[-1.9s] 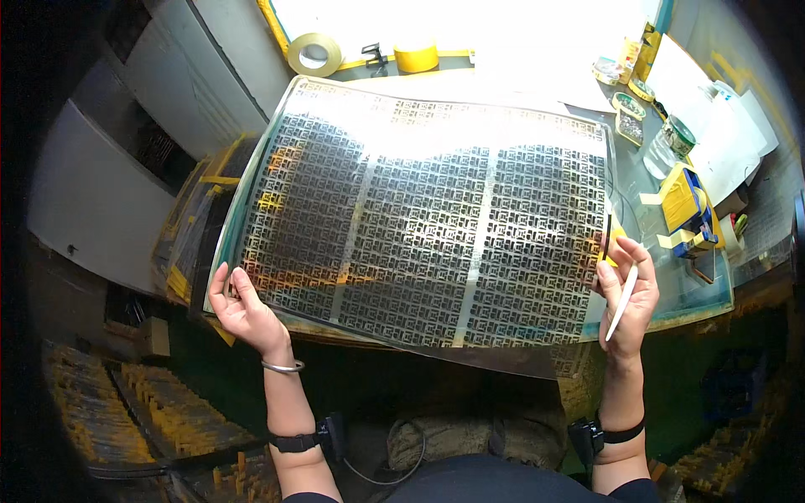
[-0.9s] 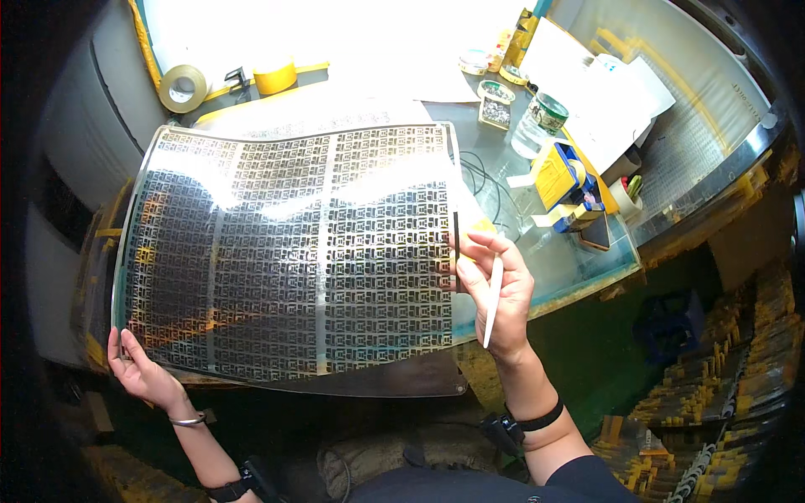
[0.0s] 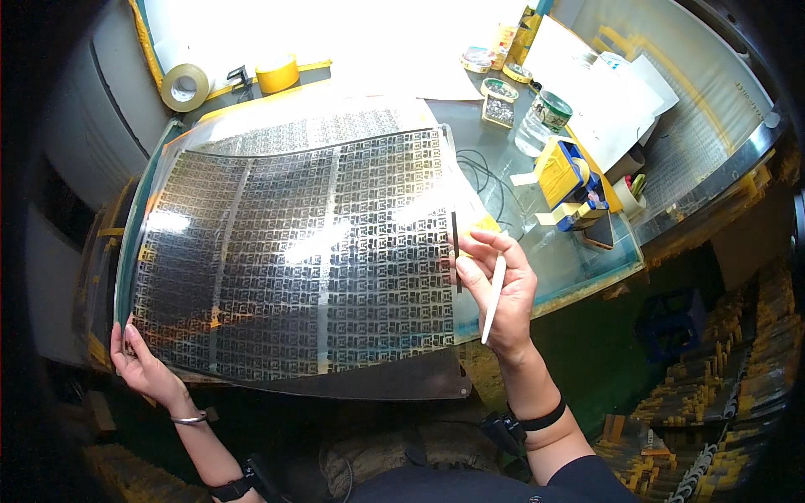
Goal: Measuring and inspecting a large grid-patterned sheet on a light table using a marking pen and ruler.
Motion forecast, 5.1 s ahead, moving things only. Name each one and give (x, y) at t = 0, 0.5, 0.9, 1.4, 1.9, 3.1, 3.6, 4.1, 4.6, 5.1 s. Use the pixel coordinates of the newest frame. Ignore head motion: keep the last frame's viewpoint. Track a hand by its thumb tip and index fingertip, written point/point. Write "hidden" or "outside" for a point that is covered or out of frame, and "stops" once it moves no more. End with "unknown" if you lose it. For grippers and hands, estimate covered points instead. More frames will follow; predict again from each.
black grid-patterned film sheet: (279, 264) (262, 277) (263, 278) (265, 279) hidden hidden hidden (259, 287) (249, 288) (268, 287)
white pen-shaped tool: (494, 294) (486, 304) (486, 309) (474, 309) (472, 314) (472, 317) (470, 315) (397, 407) (484, 349) (549, 329)
left hand: (128, 330)/(118, 320) (139, 313)/(109, 310) (156, 311)/(130, 295) (302, 369)/(294, 324) unknown
right hand: (461, 263)/(470, 232) (446, 266)/(449, 257) (453, 293)/(421, 318) (417, 322)/(414, 314) (415, 328)/(415, 321) (416, 332)/(415, 325) (414, 327)/(414, 322) (361, 386)/(347, 359) (462, 346)/(487, 306) (529, 300)/(535, 263)

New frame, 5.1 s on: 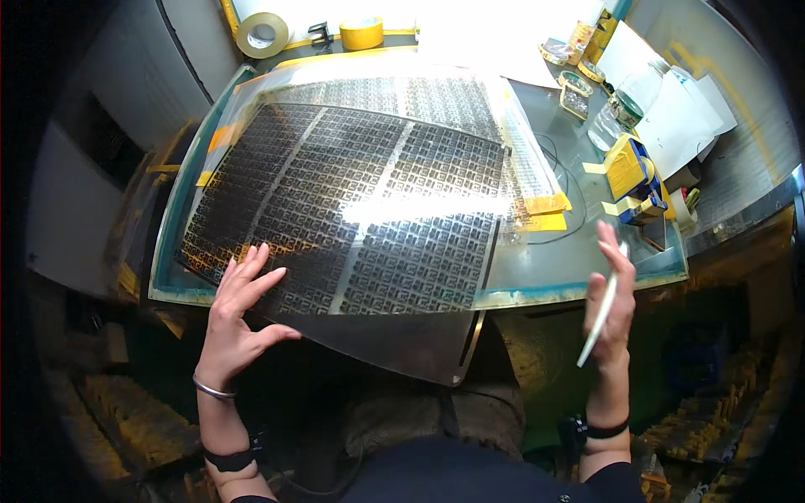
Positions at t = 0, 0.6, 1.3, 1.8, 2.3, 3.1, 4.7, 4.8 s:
black grid-patterned film sheet: (337, 226) (353, 216) (348, 207) (348, 203) hidden hidden (346, 204) (346, 204)
white pen-shaped tool: (604, 307) (569, 289) (584, 276) (555, 280) stops
left hand: (297, 337)/(278, 267) (329, 331)/(309, 266) (332, 328)/(311, 264) (337, 331)/(312, 264) unknown
right hand: (591, 274)/(599, 242) (531, 263)/(524, 254) (542, 263)/(528, 269) (511, 276)/(510, 268) (504, 272)/(506, 268) stops

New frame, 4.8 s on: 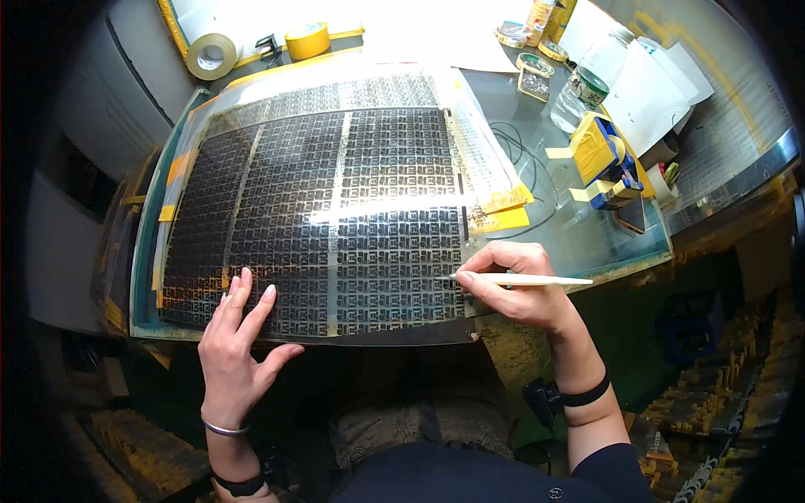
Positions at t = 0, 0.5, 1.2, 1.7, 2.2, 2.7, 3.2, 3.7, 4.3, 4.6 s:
black grid-patterned film sheet: (296, 223) (296, 223) (298, 219) (309, 231) (318, 242) (318, 243) (330, 238) (327, 232) (360, 214) (359, 214)
white pen-shaped tool: (517, 279) (532, 270) (510, 292) (548, 280) (559, 262) (559, 262) (576, 261) (593, 243) (480, 284) (479, 288)
right hand: (463, 279)/(466, 274) (472, 275)/(477, 280) (465, 284)/(457, 276) (500, 253)/(495, 276) (524, 223)/(512, 240) (525, 224)/(516, 240) (552, 220)/(531, 229) (608, 204)/(548, 184) (414, 296)/(412, 292) (416, 297)/(412, 295)

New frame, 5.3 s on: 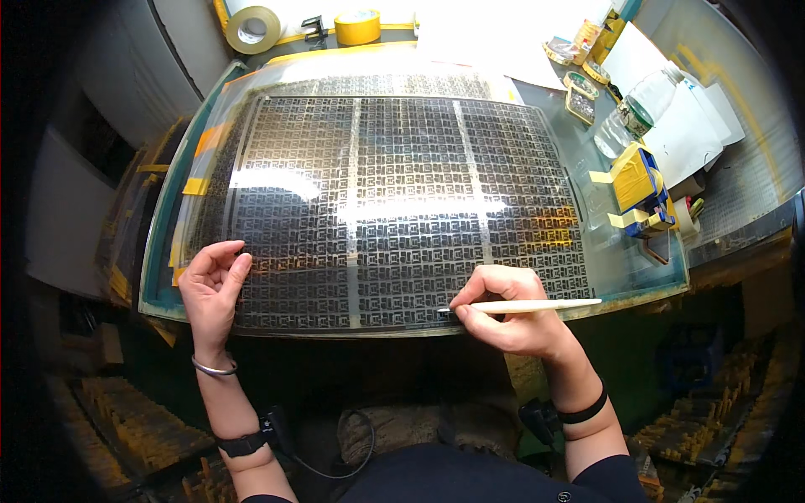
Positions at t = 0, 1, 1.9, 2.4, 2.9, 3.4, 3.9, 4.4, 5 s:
black grid-patterned film sheet: (413, 211) (412, 211) (404, 209) (401, 210) (405, 208) (390, 214) (408, 264) (405, 278) (386, 280)
white pen-shaped tool: (522, 306) (533, 298) (544, 311) (544, 310) (543, 312) (625, 299) (621, 276) stops
left hand: (245, 257)/(240, 242) (239, 254)/(238, 244) (221, 247)/(219, 224) (212, 249)/(221, 234) (217, 249)/(221, 230) (228, 306)/(198, 245) (221, 317)/(213, 288) (219, 321)/(213, 295) (194, 321)/(189, 302)
right hand: (460, 310)/(460, 303) (476, 282)/(464, 277) (502, 281)/(489, 295) (502, 282)/(493, 295) (497, 284)/(491, 298) (600, 245)/(585, 254) (597, 235)/(598, 226) (600, 234)/(597, 228) (592, 232)/(592, 226)

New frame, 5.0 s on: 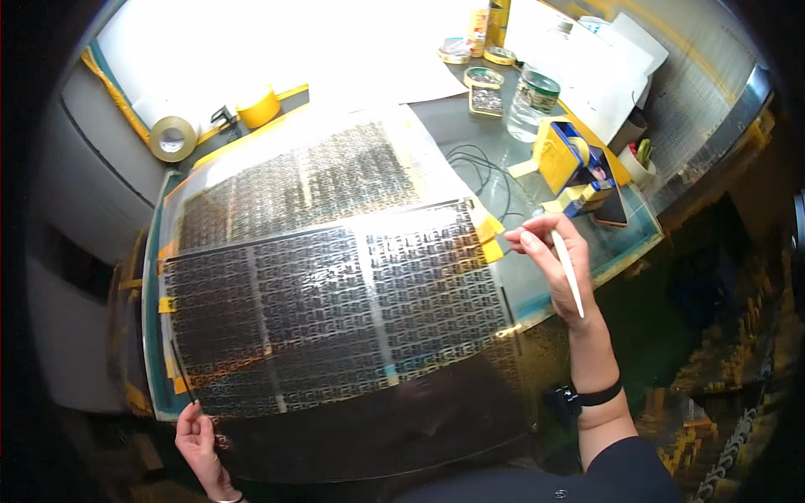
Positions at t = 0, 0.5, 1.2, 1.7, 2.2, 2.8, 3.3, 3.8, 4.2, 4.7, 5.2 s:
black grid-patterned film sheet: (333, 348) (326, 344) (321, 329) (325, 328) (316, 319) (305, 315) (363, 324) (377, 333) (381, 330) (368, 321) (368, 320)
white pen-shaped tool: (567, 268) (567, 270) (573, 267) (578, 263) (579, 263) (577, 262) (577, 262) (607, 293) (460, 343) (452, 347) (452, 348)
left hand: (204, 415)/(195, 400) (200, 417)/(191, 402) (203, 410)/(193, 395) (211, 409)/(201, 393) (205, 411)/(193, 395) (203, 414)/(191, 398) (259, 431)/(203, 390) (335, 435)/(309, 380) (349, 431)/(320, 387) (362, 423)/(323, 385) (364, 424)/(324, 383)
right hand: (524, 234)/(524, 228) (526, 234)/(525, 230) (531, 234)/(530, 228) (538, 231)/(535, 226) (538, 231)/(535, 226) (537, 230)/(535, 228) (538, 231)/(535, 224) (589, 251)/(538, 242) (403, 354)/(391, 347) (394, 360)/(392, 350) (394, 360)/(394, 352)

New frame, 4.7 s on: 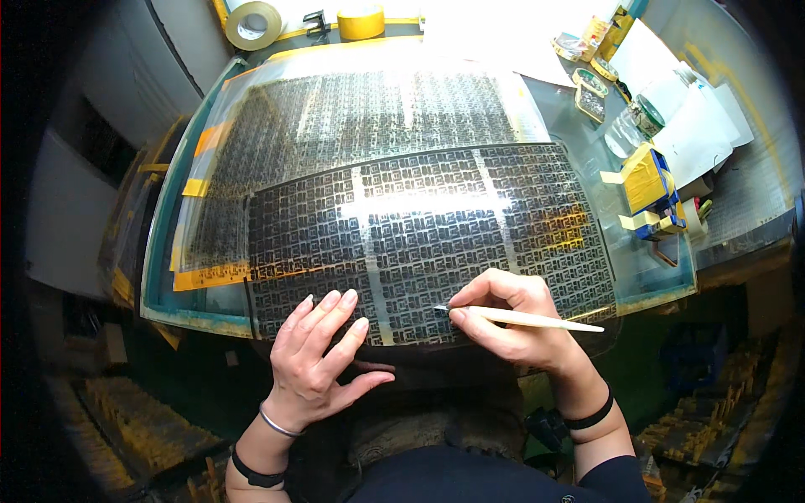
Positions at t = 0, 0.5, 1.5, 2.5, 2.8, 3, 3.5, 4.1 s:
white pen-shaped tool: (522, 318) (523, 318) (521, 316) (531, 312) (530, 313) (537, 314) (547, 305) (545, 302)
left hand: (387, 376)/(364, 323) (389, 378)/(366, 322) (389, 377)/(368, 321) (387, 375)/(368, 321) (388, 376)/(367, 322) (388, 380)/(369, 329) (385, 382)/(366, 332) (308, 358)/(271, 307)
right hand: (458, 316)/(456, 304) (458, 316)/(459, 307) (459, 314)/(458, 307) (467, 313)/(470, 308) (467, 315)/(471, 312) (470, 322)/(474, 322) (479, 310)/(480, 307) (480, 298)/(483, 296)

